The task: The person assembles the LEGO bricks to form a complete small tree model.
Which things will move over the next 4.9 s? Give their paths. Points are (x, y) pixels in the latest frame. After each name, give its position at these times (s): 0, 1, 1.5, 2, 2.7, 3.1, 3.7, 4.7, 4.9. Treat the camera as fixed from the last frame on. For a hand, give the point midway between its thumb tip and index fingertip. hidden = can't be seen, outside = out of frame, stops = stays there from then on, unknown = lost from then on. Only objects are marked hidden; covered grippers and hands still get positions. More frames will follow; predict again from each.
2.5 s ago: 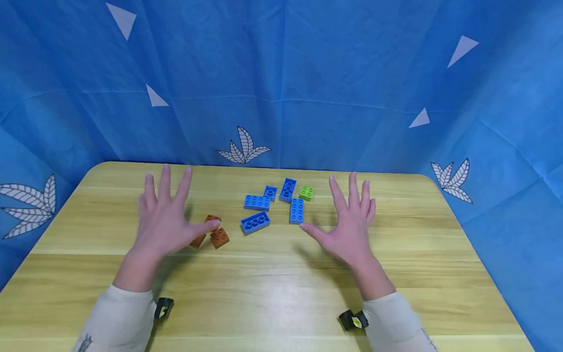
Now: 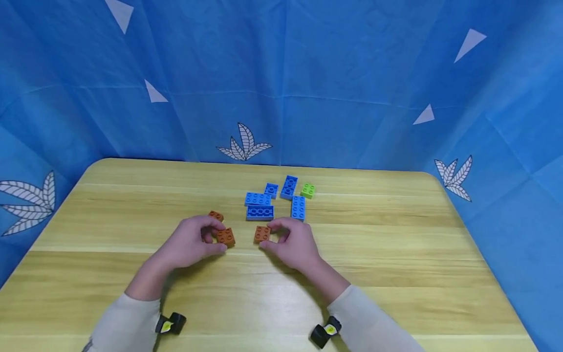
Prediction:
brown square brick: (262, 236) (277, 237) (276, 237) (277, 238) (278, 237) (276, 238) (276, 238) (277, 239) hidden
brown square brick: (224, 238) (269, 232) (274, 231) (277, 230) (277, 230) stops
brown square brick: (215, 217) (215, 217) (215, 217) (215, 217) (215, 217) (214, 217) (212, 216) (267, 225) (270, 226)
left hand: (229, 238) (271, 233) (278, 230) (281, 230) (281, 230) (240, 207) (220, 215) (273, 224) (276, 225)
right hand: (265, 235) (280, 237) stops

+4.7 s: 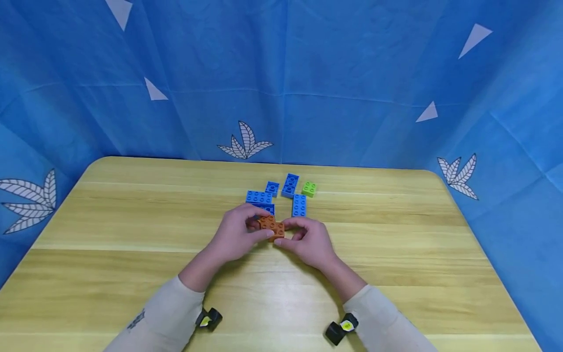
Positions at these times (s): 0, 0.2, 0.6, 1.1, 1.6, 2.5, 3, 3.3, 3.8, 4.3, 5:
brown square brick: (267, 224) (271, 224) (276, 225) stops
long blue brick: (259, 198) (259, 198) (259, 198) (259, 198) (259, 198) (259, 198) (260, 198) (258, 200) (251, 201) (259, 217) (262, 220)
left hand: (274, 223) (277, 224) (282, 225) (284, 226) (283, 226) (253, 198) (262, 198) (258, 200) (251, 201) (261, 214) (268, 218)

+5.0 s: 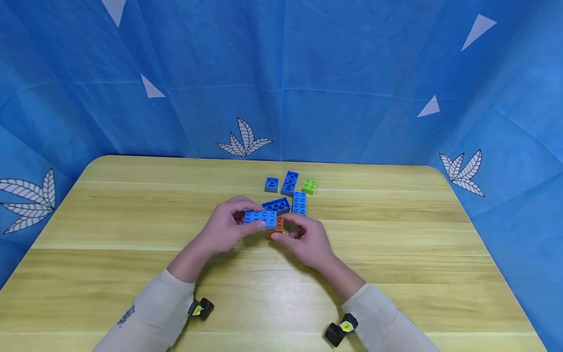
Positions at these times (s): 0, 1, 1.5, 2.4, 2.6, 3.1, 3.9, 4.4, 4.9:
long blue brick: (299, 203) (299, 203) (299, 204) (300, 207) (297, 214) (294, 218) stops
left hand: (267, 216) (267, 217) (266, 217) (267, 217) (268, 217) (267, 217) (271, 218) (267, 217) (251, 201)
right hand: (276, 226) (277, 227) (298, 209) (305, 212) (304, 216) (302, 216) (287, 220) (298, 218) (300, 221)

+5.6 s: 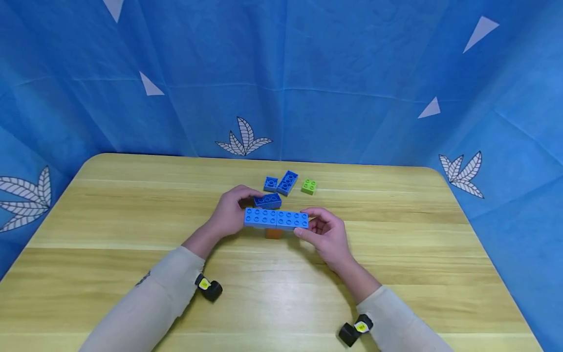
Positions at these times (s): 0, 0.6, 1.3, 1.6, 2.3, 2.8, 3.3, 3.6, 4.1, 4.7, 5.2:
long blue brick: (267, 201) (244, 190) (259, 195) (266, 206) (268, 211) stops
long blue brick: (287, 183) (287, 183) (287, 183) (287, 183) (287, 183) (287, 183) (287, 183) (287, 183) (287, 183) (288, 168) (288, 168)
left hand: (264, 203) (245, 190) (254, 193) (262, 202) (270, 211) stops
right hand: (300, 221) (300, 222) (300, 220) (300, 219) (300, 218) (300, 218) (300, 219) (298, 220) (287, 201) (276, 185) (281, 183)

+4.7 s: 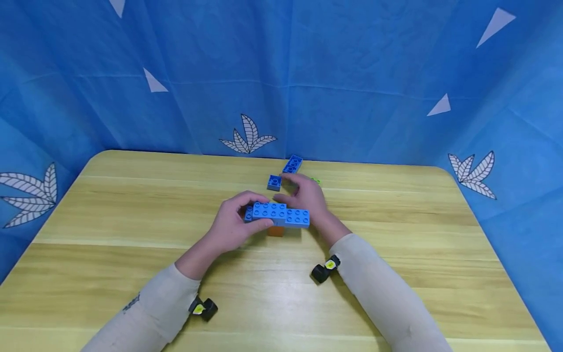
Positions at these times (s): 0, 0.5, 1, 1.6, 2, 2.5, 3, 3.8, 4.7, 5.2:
small blue square brick: (274, 183) (282, 183) (290, 185) (307, 190) (300, 206) (295, 210) stops
left hand: (273, 210) (274, 211) (273, 210) (273, 211) (274, 211) (275, 210) (276, 210) (276, 210) (257, 179) (272, 174)
right hand: (280, 184) (285, 181) (298, 177) (308, 193) (301, 208) (296, 214) (295, 216) (298, 215) (303, 217) (303, 216)

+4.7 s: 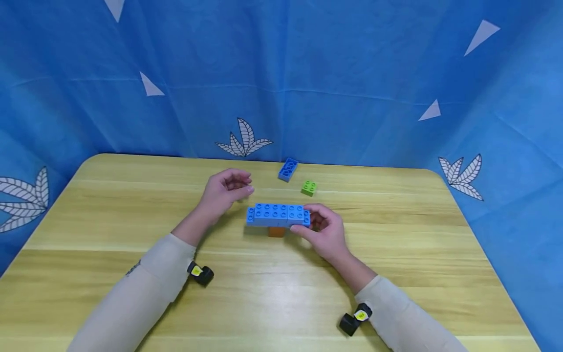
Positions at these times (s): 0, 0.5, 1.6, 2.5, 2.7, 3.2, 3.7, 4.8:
long blue brick: (288, 169) (288, 169) (287, 167) (263, 174) (260, 176) (262, 180) (277, 196) (282, 207)
left hand: (253, 182) (268, 177) (285, 171) (259, 168) (256, 167) (260, 179) (273, 192) (284, 205)

